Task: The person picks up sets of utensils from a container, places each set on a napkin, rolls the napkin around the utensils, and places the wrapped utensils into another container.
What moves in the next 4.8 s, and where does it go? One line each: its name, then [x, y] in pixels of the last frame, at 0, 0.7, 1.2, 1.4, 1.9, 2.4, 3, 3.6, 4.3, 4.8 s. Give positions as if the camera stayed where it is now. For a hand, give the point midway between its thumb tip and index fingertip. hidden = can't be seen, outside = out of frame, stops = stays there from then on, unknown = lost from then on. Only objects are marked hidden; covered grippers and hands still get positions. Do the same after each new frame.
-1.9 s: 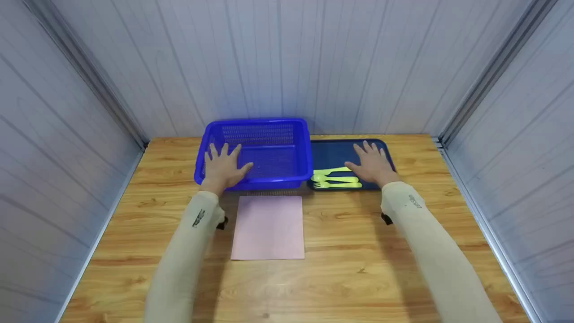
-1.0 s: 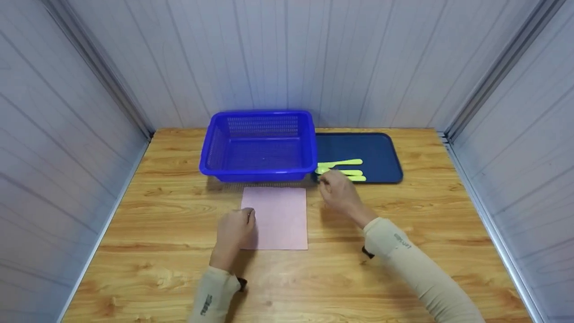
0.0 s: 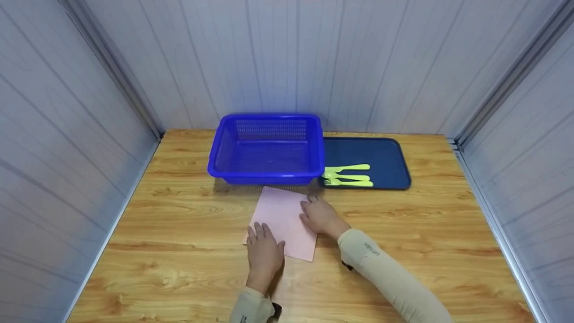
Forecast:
pink napkin: [285, 223] [316, 244] [322, 252] [323, 257] [317, 256] stops
yellow plastic fork: [349, 183] [349, 183] [349, 183] [349, 183] [349, 183] [349, 183] [342, 180] [343, 168] [310, 223] [305, 216]
left hand: [271, 231] [304, 254] [306, 261] [306, 264] [307, 267] [305, 268] [295, 267] stops
right hand: [298, 207] [333, 235] [341, 248] [342, 251] [347, 204] [345, 181] [349, 180] [345, 179] [306, 222] [301, 222]

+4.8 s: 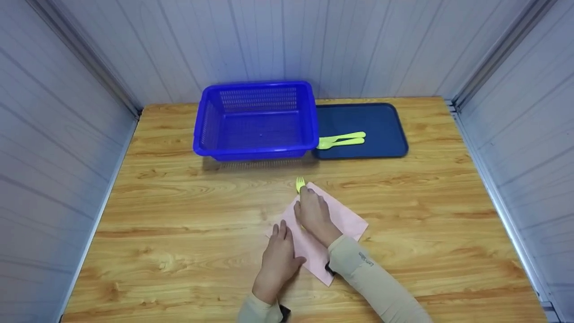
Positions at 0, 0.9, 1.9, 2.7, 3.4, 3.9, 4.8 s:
yellow plastic fork: [301, 192] [299, 201] [302, 215] stops
yellow plastic spoon: [341, 143] [341, 143] [341, 143] [341, 143] [339, 143] [338, 135] [332, 191]
right hand: [297, 197] [294, 202] [298, 215] [315, 192] [341, 144] [342, 139] [329, 190]

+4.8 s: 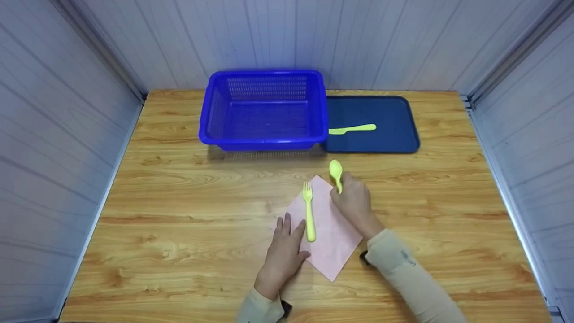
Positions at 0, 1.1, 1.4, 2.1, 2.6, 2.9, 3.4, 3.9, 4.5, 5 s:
yellow plastic spoon: [340, 187] [318, 208] stops
yellow plastic knife: [352, 128] [352, 128] [352, 128] [352, 128] [352, 128] [351, 129] [355, 132] [360, 134] [349, 183] [332, 207]
right hand: [336, 185] [312, 206] [314, 207] [342, 171] [357, 137] [349, 130] [356, 132] [358, 139] [349, 185] [327, 207]

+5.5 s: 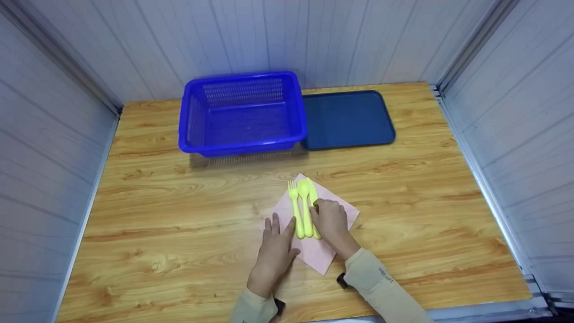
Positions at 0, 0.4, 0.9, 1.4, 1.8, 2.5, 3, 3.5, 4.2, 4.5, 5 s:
pink napkin: [315, 240] [315, 240] [315, 240] [315, 240] [336, 210] [323, 205] [314, 191] [309, 180] stops
left hand: [295, 232] [294, 231] [291, 235] [294, 236] [294, 237] [298, 233] [294, 224] [313, 233] [310, 231] [311, 231] [315, 232]
right hand: [309, 205] [309, 203] [323, 249] [324, 255] [326, 250] [322, 227] [317, 216] [317, 217] [334, 225] [343, 209] [337, 215]

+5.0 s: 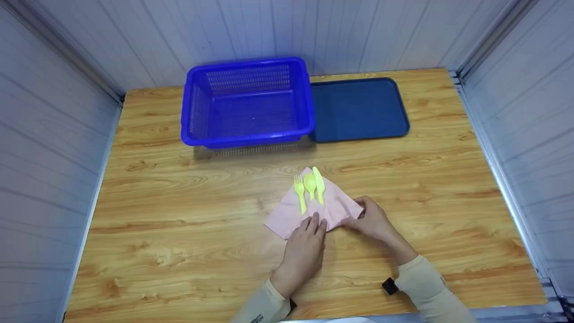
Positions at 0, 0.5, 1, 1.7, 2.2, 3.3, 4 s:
pink napkin: [315, 208] [313, 208] [313, 208] [306, 206] [304, 207] [301, 208] [299, 208]
yellow plastic fork: [302, 202] [302, 202] [302, 202] [302, 202] [302, 202] [302, 202] [293, 189]
yellow plastic spoon: [312, 196] [312, 196] [312, 196] [312, 196] [312, 196] [312, 196] [301, 182]
yellow plastic knife: [320, 195] [320, 195] [320, 195] [320, 195] [320, 195] [320, 195] [307, 174]
left hand: [321, 229] [321, 230] [321, 230] [317, 230] [316, 231] [282, 212] [281, 213]
right hand: [344, 212] [335, 216] [330, 217] [309, 219] [310, 223] [307, 232] [304, 202]

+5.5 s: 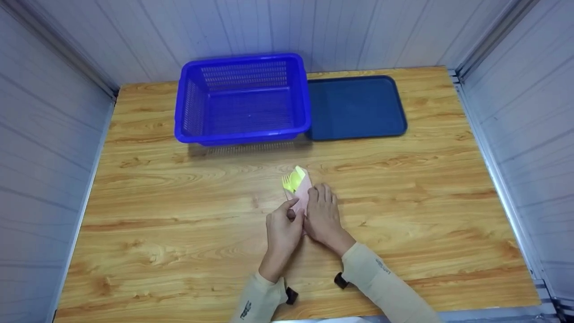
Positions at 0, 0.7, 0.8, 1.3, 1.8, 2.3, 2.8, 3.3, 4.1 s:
left hand: [297, 203] [307, 200] [308, 201] [307, 207] [315, 217] [313, 216] [311, 214] [302, 210] [301, 212]
right hand: [304, 199] [310, 205] [309, 205] [314, 205] [316, 204] [318, 203] [320, 206] [317, 209] [310, 208]

